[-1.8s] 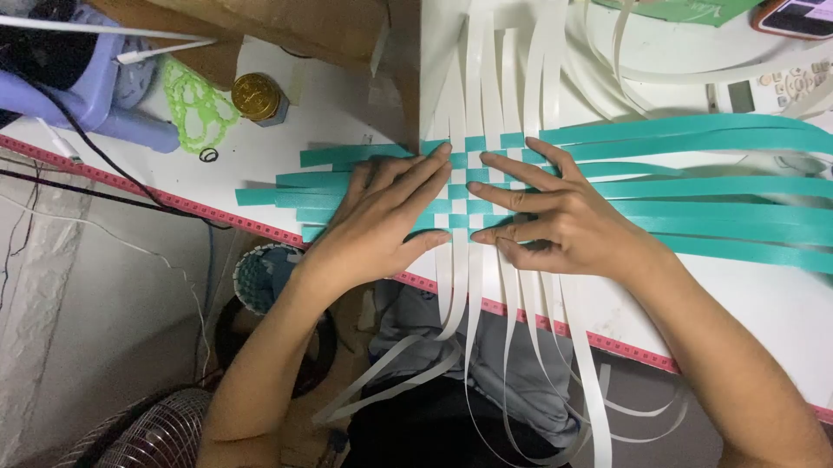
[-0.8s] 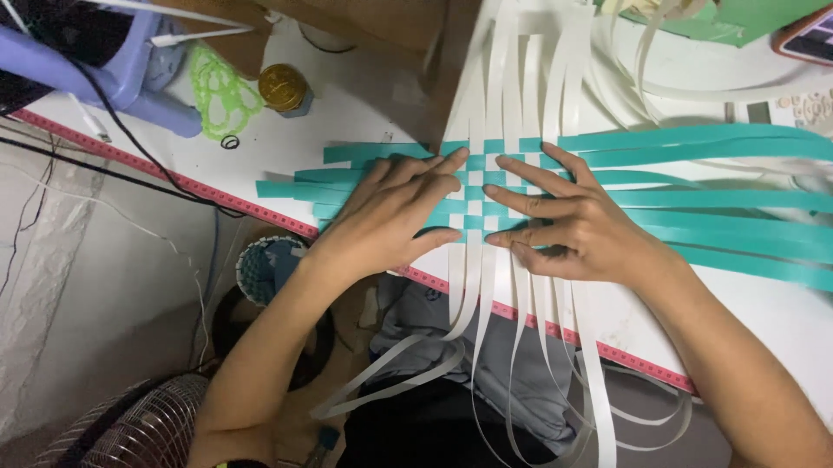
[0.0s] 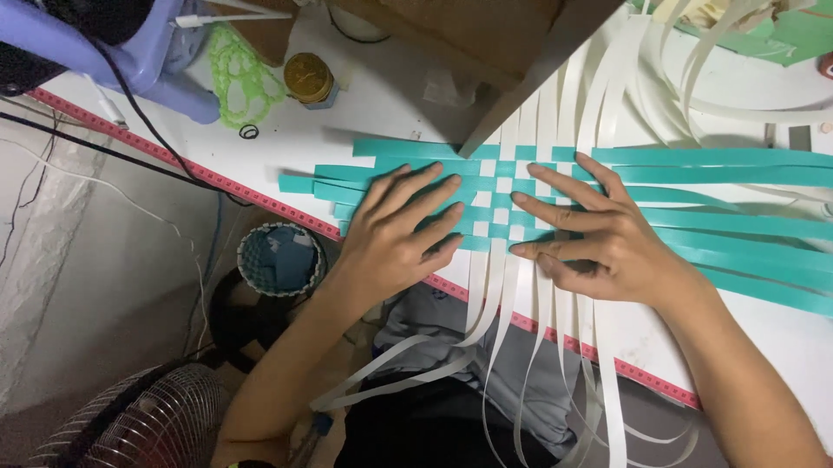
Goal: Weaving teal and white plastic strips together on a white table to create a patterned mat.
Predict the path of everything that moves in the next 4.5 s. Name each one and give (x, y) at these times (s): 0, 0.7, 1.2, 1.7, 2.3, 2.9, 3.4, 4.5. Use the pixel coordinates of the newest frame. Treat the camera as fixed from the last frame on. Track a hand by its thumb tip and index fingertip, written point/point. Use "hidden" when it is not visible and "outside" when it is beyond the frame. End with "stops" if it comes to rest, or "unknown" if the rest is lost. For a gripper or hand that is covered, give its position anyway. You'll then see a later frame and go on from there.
left hand: (461, 230)/(461, 210) (464, 233)/(459, 229) (449, 213)/(442, 184) (480, 176)/(521, 140) (451, 221)/(452, 225) (454, 226)/(457, 218) (444, 213)/(449, 206) (273, 188)/(266, 166)

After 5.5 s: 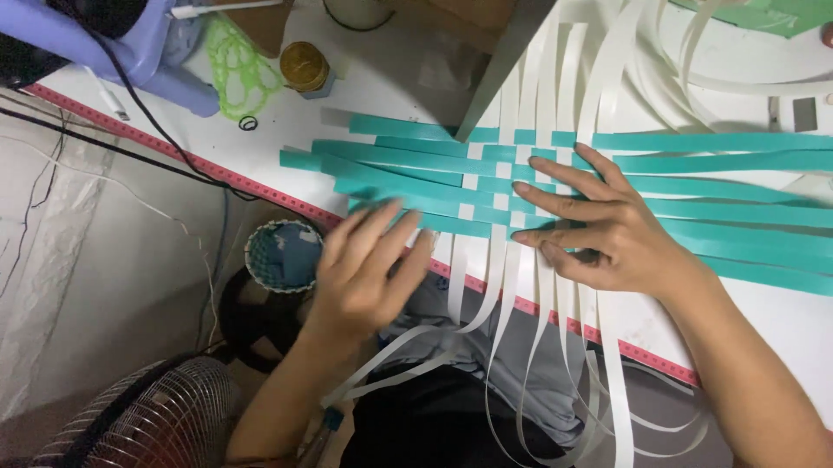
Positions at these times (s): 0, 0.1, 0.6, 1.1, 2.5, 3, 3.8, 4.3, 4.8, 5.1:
left hand: (418, 225)/(430, 235) (430, 207)/(442, 209) (471, 231)/(466, 193) (480, 237)/(488, 201) (481, 241)/(484, 185) (485, 235)/(481, 188) (487, 234)/(493, 171) stops
right hand: (541, 245)/(515, 243) (539, 247)/(514, 242) (540, 246)/(515, 241) (529, 248)/(508, 243) (533, 234)/(509, 224) (534, 232)/(507, 237) (547, 223)/(518, 216) (559, 239)/(533, 236) (553, 235)/(525, 228) (562, 241)/(538, 234)

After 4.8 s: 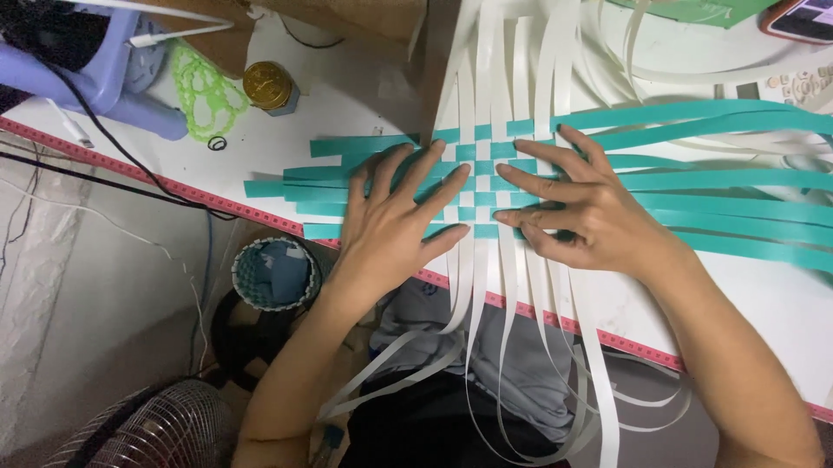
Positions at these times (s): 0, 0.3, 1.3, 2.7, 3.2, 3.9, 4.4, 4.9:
left hand: (464, 225)/(464, 170) (463, 227)/(462, 168) (370, 224)/(363, 196) (435, 219)/(397, 185) (444, 217)/(410, 181) (450, 218)/(426, 179) (464, 219)/(438, 182) (476, 217)/(464, 182)
right hand: (522, 227)/(495, 222) (532, 232)/(509, 227) (530, 212)/(503, 197) (534, 191)/(521, 171) (533, 191)/(517, 173) (530, 191)/(514, 173) (535, 192)/(520, 175) (532, 196)/(517, 183)

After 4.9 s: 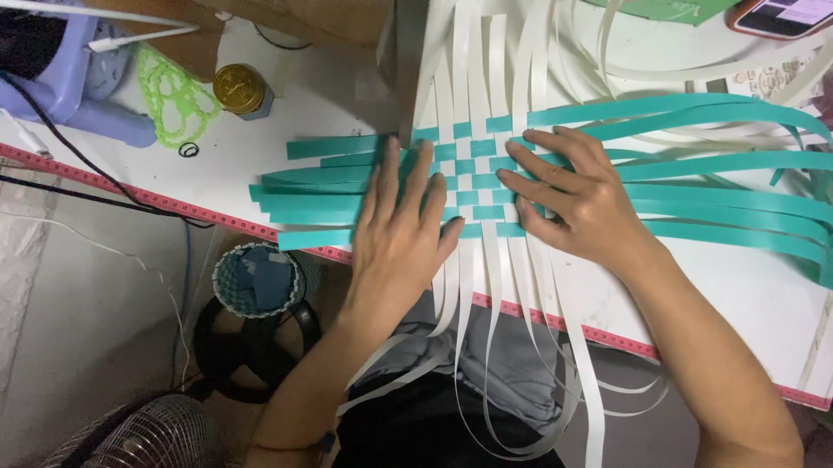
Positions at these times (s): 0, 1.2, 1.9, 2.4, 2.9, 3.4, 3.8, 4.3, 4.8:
left hand: (459, 214)/(446, 180) (459, 207)/(422, 161) (453, 208)/(416, 162) (454, 210)/(418, 161) (455, 206)/(422, 159) (456, 206)/(424, 158) (459, 205)/(429, 159) stops
right hand: (513, 192)/(498, 180) (521, 164)/(513, 138) (509, 181)/(499, 163) (514, 185)/(513, 171) (510, 190)/(519, 184) (503, 198)/(508, 187) (504, 198)/(506, 182) (517, 184)/(519, 177) (518, 186)/(522, 186)

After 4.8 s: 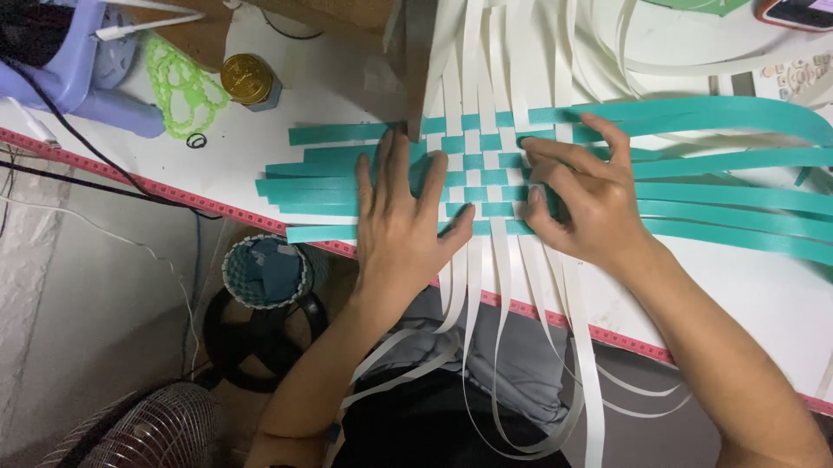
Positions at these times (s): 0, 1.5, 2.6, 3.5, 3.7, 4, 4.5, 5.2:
left hand: (470, 206)/(444, 157) (472, 201)/(444, 140) (473, 201)/(449, 142) stops
right hand: (529, 184)/(534, 184) (579, 213)/(569, 209) (542, 239)/(544, 227) (546, 215)/(545, 195) (547, 210)/(543, 194) (549, 207)/(542, 197) (552, 188)/(550, 179) (537, 193)/(530, 182)

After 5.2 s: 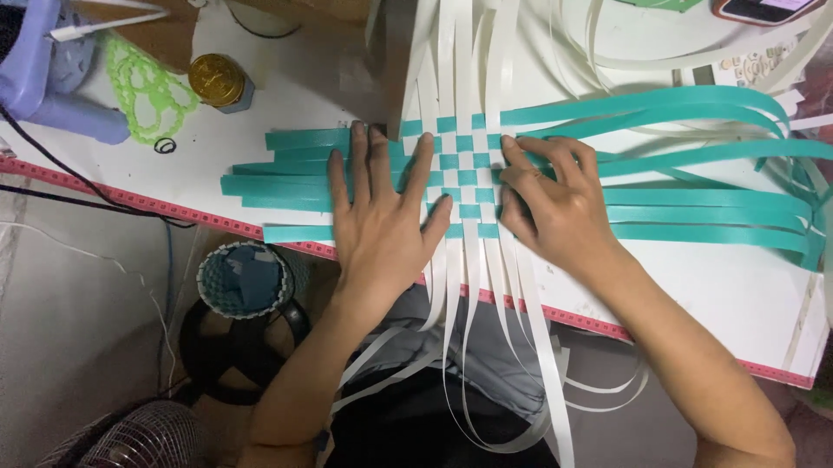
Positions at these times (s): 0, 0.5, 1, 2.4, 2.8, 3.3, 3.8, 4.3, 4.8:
teal and white woven strip mat: (462, 177) (465, 179) (465, 180) (466, 165) stops
left hand: (449, 193)/(427, 135) (416, 248)/(419, 163) (421, 242)/(422, 164) (425, 228)/(420, 166) (425, 228)/(420, 164) (426, 226)/(420, 164) (423, 226)/(420, 164) (431, 231)/(420, 163) (442, 227)/(424, 159)
right hand: (513, 181)/(506, 171) (534, 223)/(525, 214) (526, 221)/(513, 218) (488, 249)/(475, 227) (488, 229)/(477, 227) (507, 230)/(498, 229) (507, 219)/(493, 215) (508, 222)/(494, 203) (504, 224)/(482, 199)

